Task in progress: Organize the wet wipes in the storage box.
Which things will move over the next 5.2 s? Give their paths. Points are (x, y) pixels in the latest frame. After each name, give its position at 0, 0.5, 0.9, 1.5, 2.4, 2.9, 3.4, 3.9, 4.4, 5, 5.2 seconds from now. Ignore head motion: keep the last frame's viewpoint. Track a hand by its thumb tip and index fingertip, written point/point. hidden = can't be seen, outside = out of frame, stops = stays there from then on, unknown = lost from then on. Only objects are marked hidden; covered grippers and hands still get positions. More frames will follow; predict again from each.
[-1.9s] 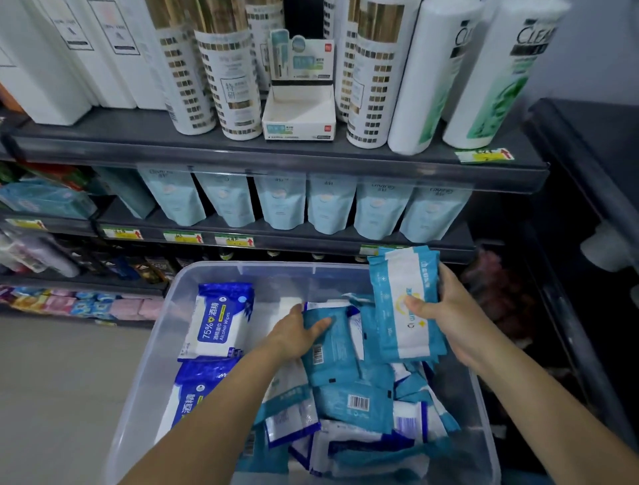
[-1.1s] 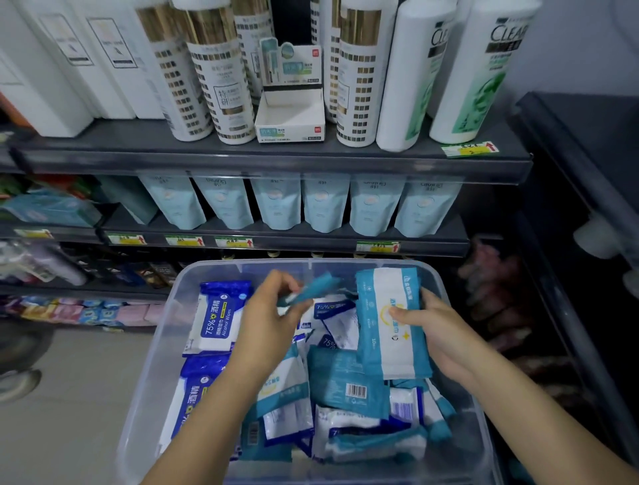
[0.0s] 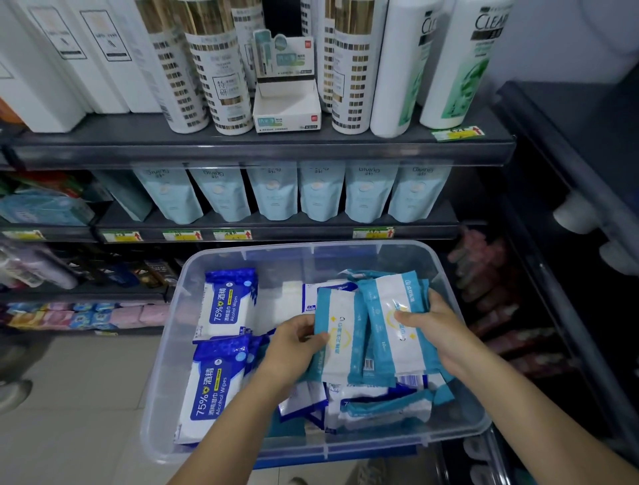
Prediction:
stack of teal wipe packs: (399, 324) (394, 321) (401, 317) (385, 318) (330, 330) (292, 338) (290, 285) (262, 298) (259, 302) (257, 311) (257, 311)
teal wipe pack: (339, 335) (321, 311) (326, 334) (361, 359) (328, 344) (305, 343) (303, 292) (275, 302) (272, 303) stops
left hand: (325, 334)/(332, 324) (306, 305)/(313, 294) (318, 352)/(311, 328) (362, 320)/(355, 276) (320, 291)/(328, 297) (278, 284)/(275, 303) (241, 319)/(233, 297) (244, 361)/(239, 355) (242, 343)/(235, 322) stops
right hand: (392, 313)/(401, 294) (386, 310)/(395, 288) (390, 305)/(402, 284) (363, 327)/(355, 293) (332, 292)/(327, 274) (289, 318)/(295, 289) (299, 274)/(301, 272) (275, 287)/(283, 284) (276, 286)/(292, 280) (286, 356)/(308, 335) (284, 370)/(307, 334)

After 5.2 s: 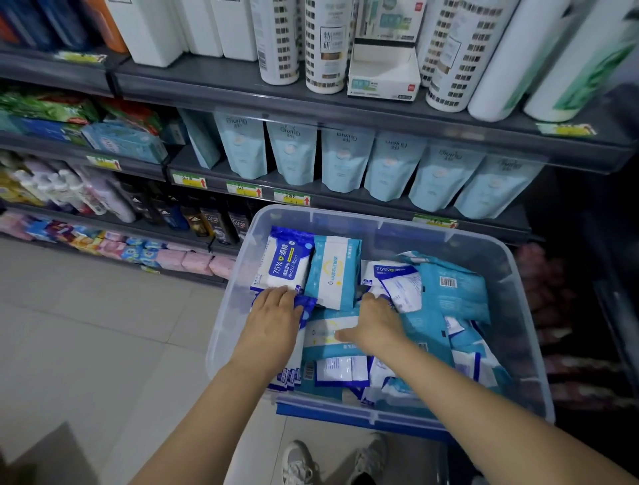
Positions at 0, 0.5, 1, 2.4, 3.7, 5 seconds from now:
teal wipe pack: (334, 335) (363, 330) (416, 303) stops
blue alcohol wipe pack: (341, 369) (341, 369) (334, 354) (368, 292) (340, 285) (392, 287)
blue alcohol wipe pack: (401, 289) (401, 289) (401, 289) hidden (417, 303) (400, 282)
left hand: (301, 301)/(296, 278) (303, 299)/(297, 275) (300, 340)/(294, 297) (357, 298)/(363, 292) (330, 276)/(334, 270) (398, 289)/(395, 272)
right hand: (334, 334)/(358, 306) (374, 337)/(383, 323) (326, 351)/(338, 314) (413, 313)/(411, 286) (416, 272)/(395, 267) (420, 277)/(413, 269)

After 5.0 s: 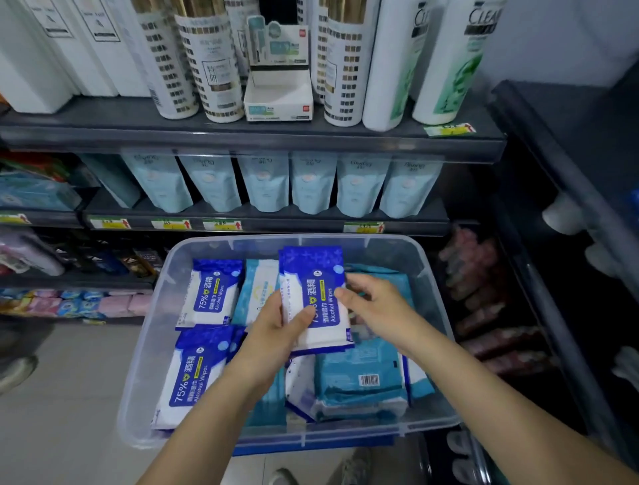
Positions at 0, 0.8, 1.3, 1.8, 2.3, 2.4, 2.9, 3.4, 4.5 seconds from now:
teal wipe pack: (310, 323) (310, 323) (310, 323) (310, 323) (310, 323) (310, 323) (310, 323) (300, 340) (295, 322)
blue alcohol wipe pack: (312, 303) (245, 294) (242, 297) (237, 302) (264, 300) (263, 301) (266, 299) (219, 292) (182, 314)
blue alcohol wipe pack: (315, 298) (250, 287) (247, 290) (242, 296) (269, 293) (268, 295) hidden hidden hidden
blue alcohol wipe pack: hidden (318, 283) (318, 283) (345, 274) (350, 268) (347, 260) (280, 285) (224, 285) (190, 306)
left hand: (311, 306)/(309, 289) (247, 294)/(242, 286) (243, 297)/(241, 289) (238, 301)/(235, 291) (266, 300)/(263, 288) (265, 301)/(261, 289) (260, 299)/(262, 286) (231, 291)/(223, 282) (194, 311)/(183, 304)
right hand: (333, 289)/(329, 282) (366, 337)/(356, 290) (353, 330)/(337, 298) (355, 272)/(357, 278) (385, 256)/(370, 253) (385, 254)/(371, 247) (299, 310)/(303, 286) (308, 330)/(323, 299) (310, 370)/(289, 349)

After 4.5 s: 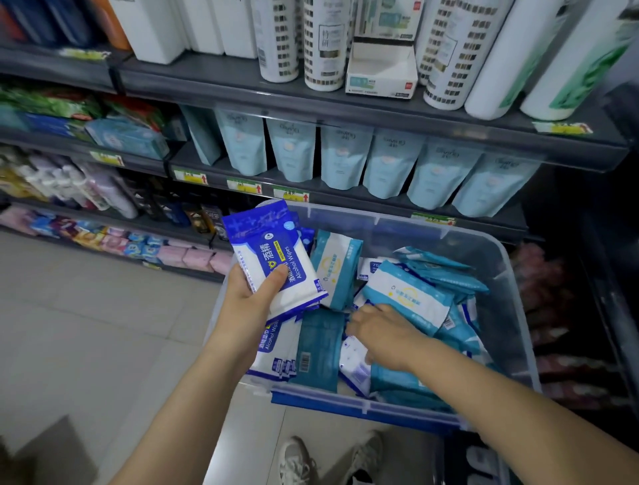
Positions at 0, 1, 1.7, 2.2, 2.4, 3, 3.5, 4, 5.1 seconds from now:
blue alcohol wipe pack: (272, 266) (323, 254) (340, 261) (343, 257) (304, 239) (308, 248) (331, 257) (332, 257) (258, 264)
blue alcohol wipe pack: (277, 260) (323, 239) hidden hidden hidden hidden hidden hidden hidden
blue alcohol wipe pack: (354, 362) (367, 261) (388, 246) (356, 251) (312, 231) (316, 241) (337, 235) hidden hidden
blue alcohol wipe pack: (428, 316) (428, 316) (428, 316) (428, 316) (380, 304) (412, 264) (389, 262) (385, 260) (262, 253)
left hand: (285, 264)/(272, 257) (343, 265)/(337, 252) (344, 253)/(345, 249) (363, 269)/(340, 249) (320, 250)/(298, 240) (325, 256)/(302, 246) (332, 259)/(334, 259) (358, 281)/(333, 248) (277, 272)/(250, 252)
right hand: (366, 347)/(347, 323) (398, 275)/(380, 259) (392, 259)/(398, 243) (376, 260)/(379, 244) (371, 322)/(375, 292) (411, 261)/(412, 259) (410, 270)/(393, 273) (383, 260)/(378, 259) (325, 314)/(334, 281)

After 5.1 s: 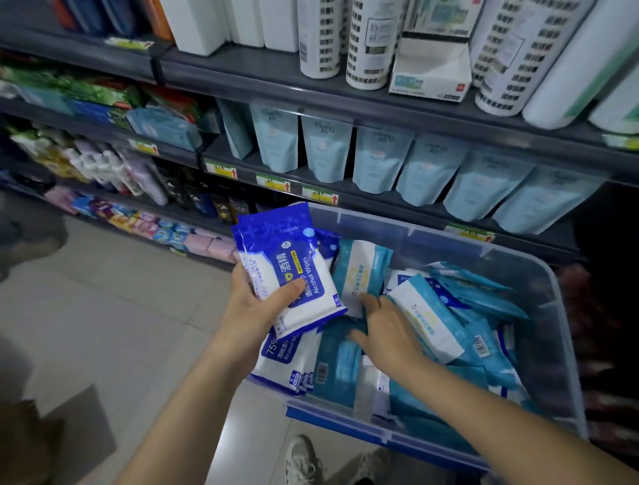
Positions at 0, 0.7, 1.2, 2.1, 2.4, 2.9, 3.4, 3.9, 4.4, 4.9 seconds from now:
blue alcohol wipe pack: (284, 272) (284, 273) (283, 279) (299, 275) (295, 279) (294, 274) (323, 270) (326, 266) (282, 259) (280, 266)
blue alcohol wipe pack: (292, 268) (292, 270) (292, 276) (308, 273) (302, 277) (302, 271) (333, 267) hidden hidden hidden
blue alcohol wipe pack: hidden hidden hidden (339, 344) (335, 344) (359, 335) (425, 257) (340, 266) (288, 254) (288, 262)
blue alcohol wipe pack: hidden hidden hidden hidden hidden hidden (354, 338) (354, 338) (339, 332) (347, 330)
teal wipe pack with barcode: (336, 363) (336, 363) (339, 367) (435, 317) stops
left hand: (303, 284)/(276, 257) (303, 284)/(278, 259) (300, 289)/(276, 263) (316, 286)/(288, 260) (311, 291)/(285, 265) (314, 285)/(286, 257) (343, 281)/(314, 251) (336, 269)/(323, 244) (279, 259)/(272, 244) (281, 267)/(271, 250)
right hand: (348, 326)/(359, 292) (347, 327)/(357, 310) (347, 337)/(355, 335) (351, 358)/(350, 324) (362, 359)/(352, 329) (373, 334)/(373, 333) (423, 258)/(423, 256) (353, 270)/(343, 239) (387, 379)/(374, 363) (367, 329)/(361, 331)

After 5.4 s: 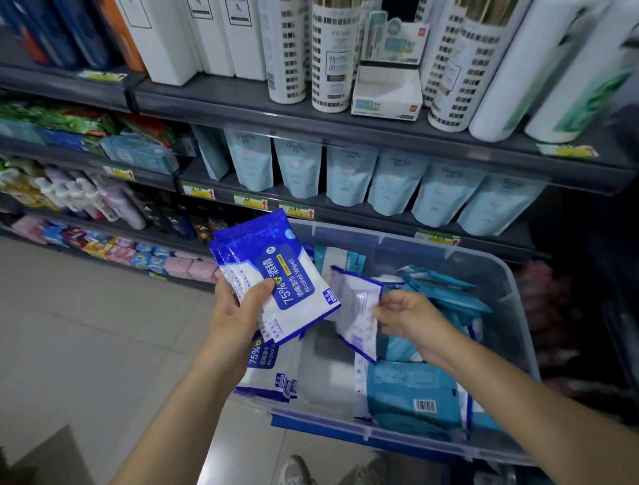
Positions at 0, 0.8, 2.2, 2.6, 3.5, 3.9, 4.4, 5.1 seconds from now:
blue alcohol wipe pack: (271, 279) (311, 290) (356, 346) (321, 360) (321, 359) (329, 369) stops
blue alcohol wipe pack: (355, 313) (359, 283) (378, 335) (324, 351) (323, 351) (332, 362) stops
teal wipe pack with barcode: (401, 315) (401, 315) (401, 315) (401, 315) (401, 315) (401, 315) (398, 329) (417, 290)
left hand: (270, 279)/(257, 265) (322, 287)/(304, 262) (290, 310)/(294, 299) (272, 344)/(272, 320) (300, 367)/(303, 312) (340, 341)/(344, 298) (341, 351)/(348, 310) (393, 302)/(392, 282)
right hand: (369, 314)/(369, 308) (355, 283)/(357, 232) (364, 342)/(352, 338) (316, 353)/(333, 334) (315, 387)/(342, 340) (380, 326)/(376, 297) (392, 339)/(395, 300) (434, 285)/(427, 276)

